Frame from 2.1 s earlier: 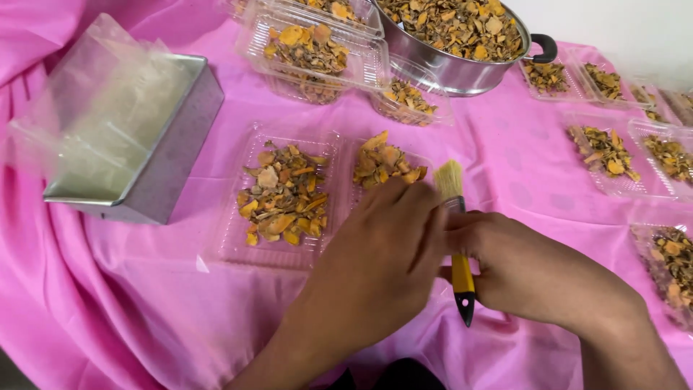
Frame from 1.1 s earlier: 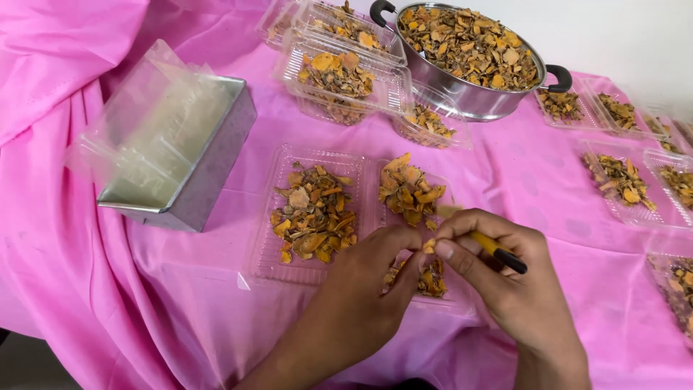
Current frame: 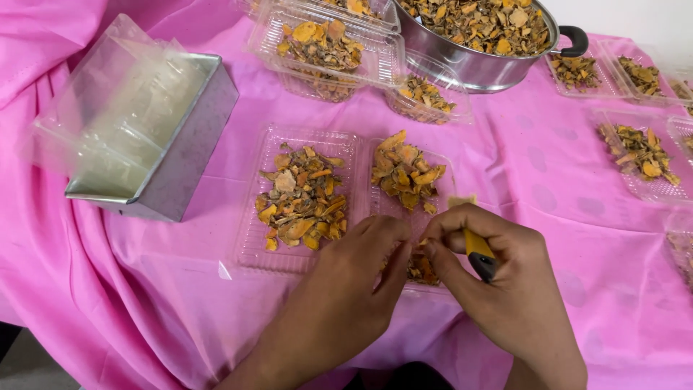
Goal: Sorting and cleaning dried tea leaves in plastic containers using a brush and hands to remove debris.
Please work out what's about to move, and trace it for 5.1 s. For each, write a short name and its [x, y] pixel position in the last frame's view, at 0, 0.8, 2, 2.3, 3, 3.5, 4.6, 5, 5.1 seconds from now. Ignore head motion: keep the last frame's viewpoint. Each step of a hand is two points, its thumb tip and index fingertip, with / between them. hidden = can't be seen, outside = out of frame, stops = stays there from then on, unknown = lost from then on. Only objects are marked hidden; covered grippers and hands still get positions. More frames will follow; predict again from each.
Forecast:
yellow-handled paintbrush: [472, 234] [514, 252] [468, 327] [508, 300] [503, 253] [484, 253] [480, 330] [483, 280] [463, 270]
orange dried slice: [420, 245] [385, 224] [384, 217] [383, 221] [451, 260] [438, 266] [385, 221] [406, 235] [416, 237]
left hand: [407, 251]/[405, 257] [379, 237]/[372, 252] [380, 231]/[375, 247] [378, 233]/[373, 251] [411, 255]/[417, 262] [425, 281]/[431, 282] [382, 230]/[385, 240] [403, 244]/[407, 250] [416, 250]/[414, 261]
right hand: [434, 244]/[427, 245] [484, 237]/[459, 236] [450, 341]/[445, 301] [483, 319]/[474, 276] [460, 269]/[464, 253] [442, 272]/[447, 253] [473, 334]/[464, 290] [453, 275]/[449, 252] [423, 262]/[437, 246]

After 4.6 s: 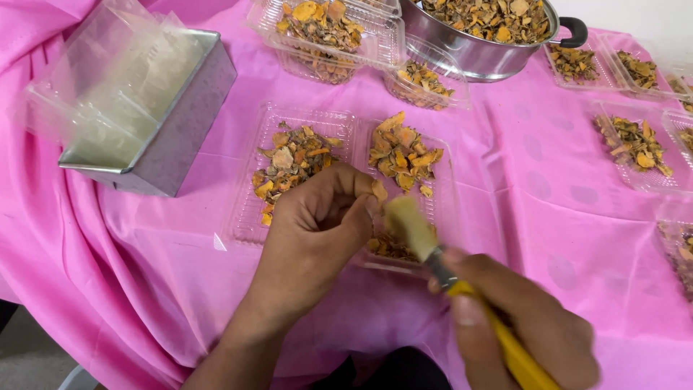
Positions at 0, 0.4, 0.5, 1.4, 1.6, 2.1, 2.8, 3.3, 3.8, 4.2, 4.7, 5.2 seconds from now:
yellow-handled paintbrush: [468, 296] [473, 250] [454, 242] [568, 267] [515, 302] [475, 142] [464, 214] [472, 204] [491, 215] [516, 272] [446, 306] [492, 271]
orange dried slice: [379, 192] [399, 206] [409, 209] [420, 203] [404, 199] [439, 140] hidden hidden hidden hidden hidden hidden
small yellow dried chip: hidden hidden hidden hidden hidden hidden hidden hidden [422, 234] [406, 222] [400, 217] [394, 211]
left hand: [375, 201]/[378, 211] [396, 215]/[399, 221] [409, 221]/[406, 231] [403, 225]/[405, 222] [390, 215]/[393, 218] [384, 222]/[388, 205] [355, 241]/[376, 244] [359, 250]/[382, 251] [421, 248]/[418, 261] [394, 242]/[383, 251] [398, 229]/[392, 242] [388, 225]/[376, 243]
right hand: [461, 299]/[454, 258] [444, 246]/[441, 222] [415, 235]/[429, 218] [563, 261]/[568, 243] [508, 277]/[491, 261] [428, 151]/[432, 147] [457, 258]/[417, 250] [426, 242]/[420, 237] [425, 245]/[428, 226] [564, 306]/[505, 240] [474, 325]/[437, 292] [471, 288]/[456, 257]

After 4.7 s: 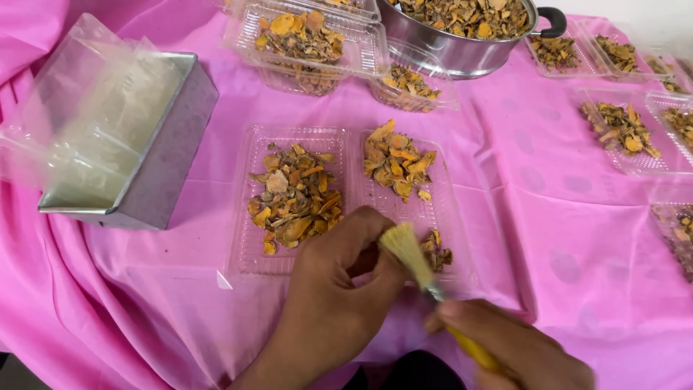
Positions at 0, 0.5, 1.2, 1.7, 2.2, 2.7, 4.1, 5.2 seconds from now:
yellow-handled paintbrush: [455, 323] [498, 287] [446, 248] [467, 312] [493, 243] [444, 147] [478, 259] [485, 219]
small yellow dried chip: [399, 237] [392, 233] [410, 242] [401, 234] [391, 226] [409, 167] hidden hidden
left hand: [398, 250]/[393, 265] [387, 247]/[377, 268] [398, 256]/[399, 263] [384, 251]/[377, 259] [386, 243]/[385, 246] [355, 246]/[367, 259] [348, 261]/[373, 238] [404, 254]/[411, 248]
right hand: [485, 341]/[444, 310] [480, 307]/[460, 273] [419, 257]/[420, 244] [487, 328]/[476, 281] [467, 244]/[443, 223] [414, 160]/[409, 157] [449, 262]/[434, 268] [442, 241]/[431, 235]

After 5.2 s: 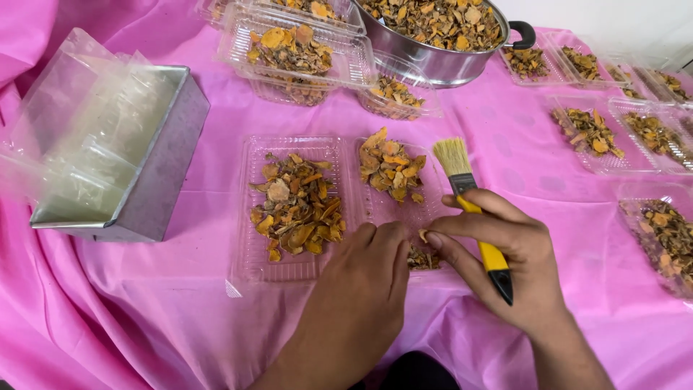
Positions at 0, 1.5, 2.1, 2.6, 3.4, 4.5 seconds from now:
yellow-handled paintbrush: [475, 217] [459, 318] [468, 318] [469, 272] [504, 294] [480, 203]
small yellow-brown dried chip: [424, 235] [394, 241] [391, 238] [418, 263] [412, 262] hidden
left hand: [402, 253]/[408, 247] [397, 253]/[398, 265] [393, 245]/[395, 262] [406, 261]/[403, 280] [405, 265]/[399, 288] [406, 258]/[411, 262]
right hand: [437, 239]/[427, 233] [461, 322]/[444, 287] [468, 317]/[439, 287] [425, 270]/[439, 254] [465, 292]/[470, 264] [441, 200]/[442, 187]

